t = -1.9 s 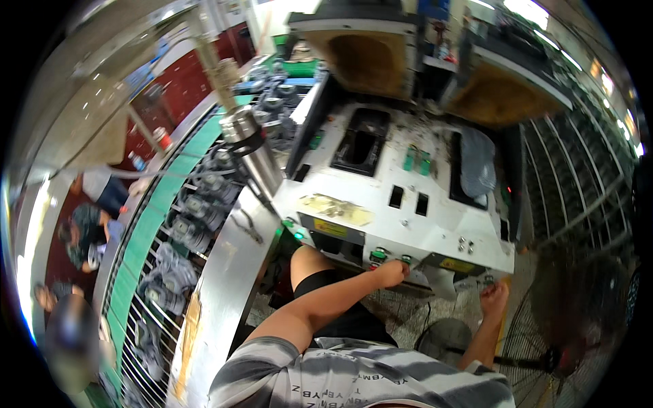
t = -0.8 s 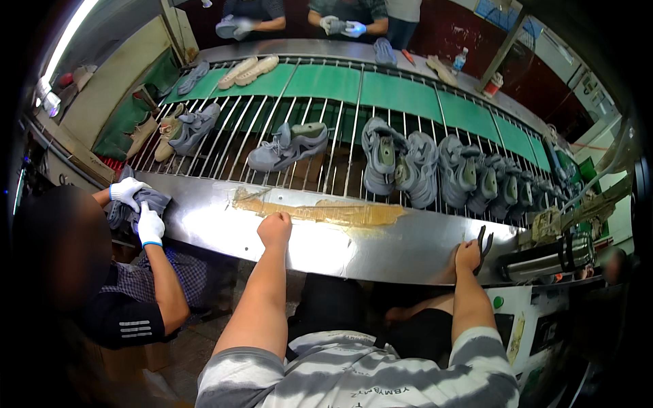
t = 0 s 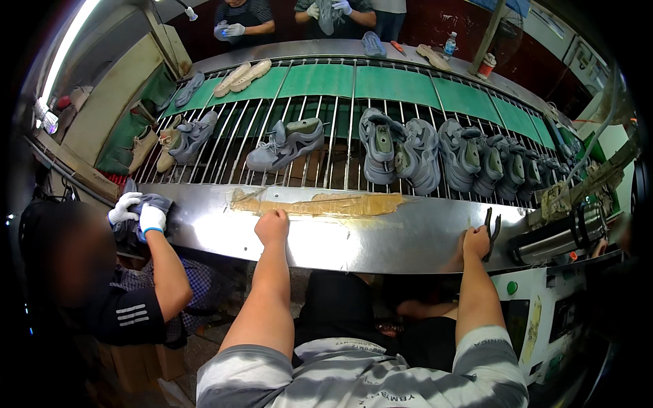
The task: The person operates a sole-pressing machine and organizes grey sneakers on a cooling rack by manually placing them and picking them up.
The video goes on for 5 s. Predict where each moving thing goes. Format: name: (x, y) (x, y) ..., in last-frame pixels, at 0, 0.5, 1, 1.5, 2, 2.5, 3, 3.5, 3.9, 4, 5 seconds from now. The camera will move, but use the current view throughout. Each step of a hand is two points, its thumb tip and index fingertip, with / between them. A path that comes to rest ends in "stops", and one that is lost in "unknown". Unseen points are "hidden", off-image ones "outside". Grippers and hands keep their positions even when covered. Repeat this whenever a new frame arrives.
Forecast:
grey sneaker: (326, 16) (326, 16) (326, 16) (326, 16) (326, 16) (326, 16) (326, 16) (326, 16) (326, 16) (326, 16) (374, 71)
left hand: (278, 210)/(277, 219) (276, 209)/(275, 218) (274, 210)/(273, 218) (271, 209)/(271, 218) (269, 209)/(268, 217) (266, 209)/(267, 217) (265, 209)/(265, 217) (263, 208)/(261, 216) (348, 138)/(343, 144) (351, 130)/(346, 136) (372, 88)/(371, 97)
right hand: (474, 228)/(477, 232) (473, 228)/(476, 232) (472, 228)/(475, 233) (471, 228)/(473, 233) (473, 230)/(474, 228) (469, 235)/(466, 234) (467, 232)/(465, 233) (454, 230)/(454, 230) (400, 208)/(405, 209) (400, 209)/(405, 211) (395, 211)/(400, 213)

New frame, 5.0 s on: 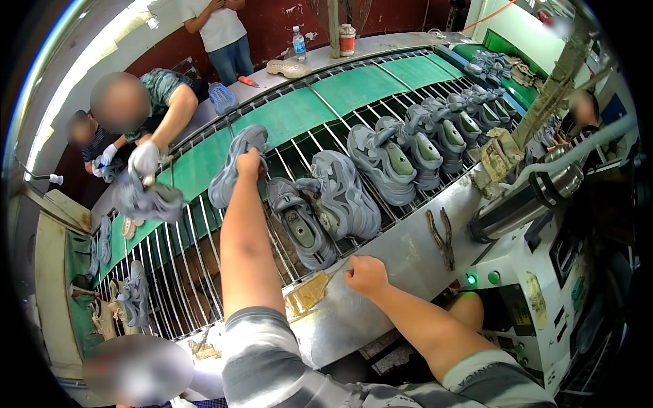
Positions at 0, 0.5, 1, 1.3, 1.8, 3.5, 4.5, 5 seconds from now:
grey sneaker: (237, 165) (265, 222) (413, 404) (451, 342) (587, 274) (546, 245) hidden hidden
grey sneaker: hidden hidden hidden (596, 329) (596, 329) (591, 320) (554, 358) (271, 380)
left hand: (254, 148)/(259, 158) (204, 196)/(212, 207) outside (385, 336)/(374, 347) (361, 305)/(353, 310) (341, 310)/(343, 312) outside/(496, 374) (296, 382)/(264, 372)
right hand: (352, 270)/(357, 269) (343, 271)/(349, 263) (354, 368)/(349, 345) (462, 325)/(442, 310) (600, 263)/(600, 253) (594, 312)/(602, 313) (561, 365)/(560, 336) outside/(357, 389)

